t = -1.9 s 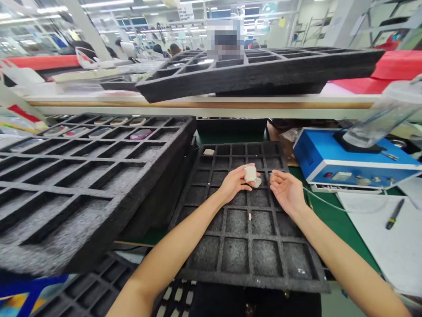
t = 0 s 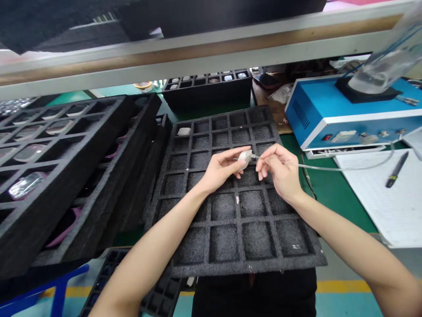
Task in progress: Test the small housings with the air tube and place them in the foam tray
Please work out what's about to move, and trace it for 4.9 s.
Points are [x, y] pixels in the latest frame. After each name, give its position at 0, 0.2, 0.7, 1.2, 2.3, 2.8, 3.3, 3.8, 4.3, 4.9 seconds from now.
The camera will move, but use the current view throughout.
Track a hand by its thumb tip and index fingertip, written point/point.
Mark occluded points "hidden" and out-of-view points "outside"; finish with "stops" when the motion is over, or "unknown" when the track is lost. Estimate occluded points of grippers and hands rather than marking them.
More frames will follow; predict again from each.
white square housing: [245, 158] [245, 159] [244, 159] [243, 159] [248, 159] [248, 158] [235, 151] [178, 145] stops
clear air tube with nozzle: [326, 168] [327, 169] [327, 170] [324, 169] [325, 167] [325, 167] [331, 171] [345, 174] [332, 193] [332, 193]
left hand: [248, 163]/[250, 147] [248, 163]/[251, 148] [248, 163]/[251, 148] [248, 163]/[251, 148] [247, 163]/[250, 149] [247, 163]/[250, 149] [234, 149]/[237, 142] [179, 138]/[178, 140] [227, 150]/[223, 152] [247, 162]/[241, 160]
right hand: [264, 158]/[264, 160] [264, 158]/[264, 160] [265, 158]/[265, 160] [264, 159]/[264, 160] [264, 157]/[264, 159] [264, 157]/[264, 159] [268, 156]/[268, 158] [272, 152]/[273, 152] [240, 188]/[239, 186] [240, 194]/[240, 192]

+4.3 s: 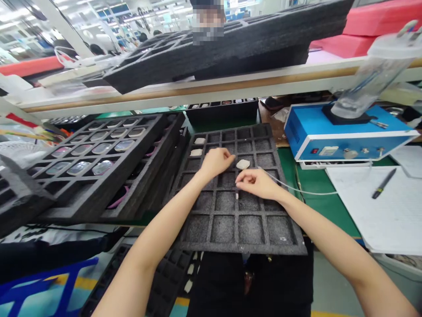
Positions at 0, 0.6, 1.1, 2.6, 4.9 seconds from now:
white square housing: [243, 164] [245, 161] [239, 159] [242, 162] outside
small pink sticker: [237, 195] [238, 191] [249, 165] [248, 166] hidden
left hand: [232, 157]/[229, 158] [246, 167]/[242, 165] [242, 162]/[242, 157] [245, 168]/[246, 164] unknown
right hand: [238, 184]/[238, 184] [238, 189]/[238, 188] [250, 159]/[251, 161] [246, 163]/[253, 168] outside

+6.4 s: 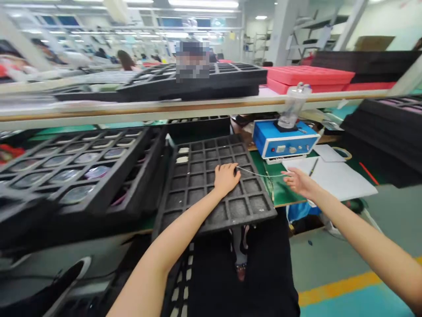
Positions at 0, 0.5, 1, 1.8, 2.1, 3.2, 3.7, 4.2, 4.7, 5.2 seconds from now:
white square housing: hidden hidden hidden hidden hidden [221, 157] [217, 157] [223, 160] [218, 163] [221, 168]
clear air tube with nozzle: [272, 176] [267, 158] [269, 156] [270, 156] [270, 157] [229, 157] [255, 157] [262, 156] stops
left hand: [239, 171]/[238, 164] [231, 168]/[230, 165] [228, 172]/[230, 167] unknown
right hand: [287, 168]/[284, 170] [240, 149]/[237, 149] [234, 150]/[231, 153] [232, 151]/[229, 157] [231, 152]/[230, 156] [235, 155]/[232, 156] [237, 155]/[234, 154] [235, 157]/[234, 157] stops

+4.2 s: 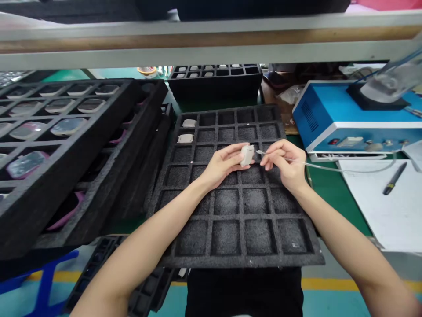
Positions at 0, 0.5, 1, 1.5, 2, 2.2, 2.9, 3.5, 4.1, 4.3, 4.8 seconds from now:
white square housing: [247, 155] [237, 157] [240, 165] [246, 170] [238, 160] [245, 156] [250, 158] stops
clear air tube with nozzle: [333, 169] [332, 168] [330, 164] [330, 162] [328, 162] [330, 164] [327, 166] [324, 166] [321, 166] [332, 167] [331, 165]
left hand: [246, 156]/[250, 145] [239, 152]/[247, 151] [248, 170]/[251, 163] [256, 182]/[255, 162] [240, 150]/[249, 152] [248, 159]/[252, 151] [251, 164]/[256, 151] [251, 164]/[256, 152] [252, 164]/[256, 153] [253, 163]/[256, 152] [253, 163]/[253, 152]

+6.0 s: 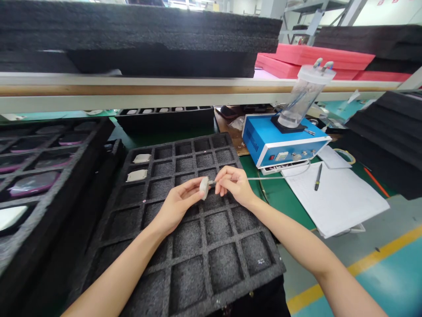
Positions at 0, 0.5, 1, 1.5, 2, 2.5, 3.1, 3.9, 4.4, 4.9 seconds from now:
white square housing: [204, 187] [204, 187] [204, 187] [205, 189] [203, 189] [203, 189] [203, 189] [202, 189] [194, 185] [134, 190]
left hand: [206, 192]/[207, 179] [206, 192]/[207, 179] [206, 191]/[207, 179] [207, 196]/[208, 181] [207, 196]/[208, 181] [208, 196]/[208, 181] [207, 194]/[207, 181] [207, 193]/[207, 180] [193, 181]/[202, 180] [132, 183]/[131, 183]

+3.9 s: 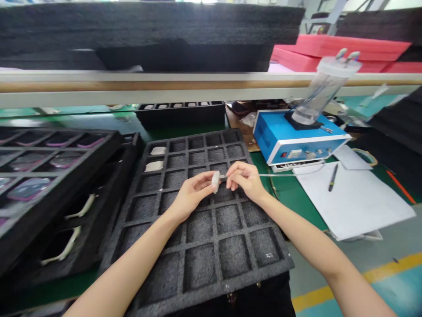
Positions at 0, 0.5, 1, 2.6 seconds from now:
white square housing: [216, 181] [207, 177] [152, 179] [146, 186]
clear air tube with nozzle: [279, 175] [287, 178] [285, 176] [291, 175]
left hand: [220, 185]/[220, 173] [207, 173]/[214, 173] [152, 172]/[150, 172] outside
right hand: [231, 177]/[231, 177] [237, 170]/[236, 171] [235, 172]/[234, 172] [229, 174]/[228, 177]

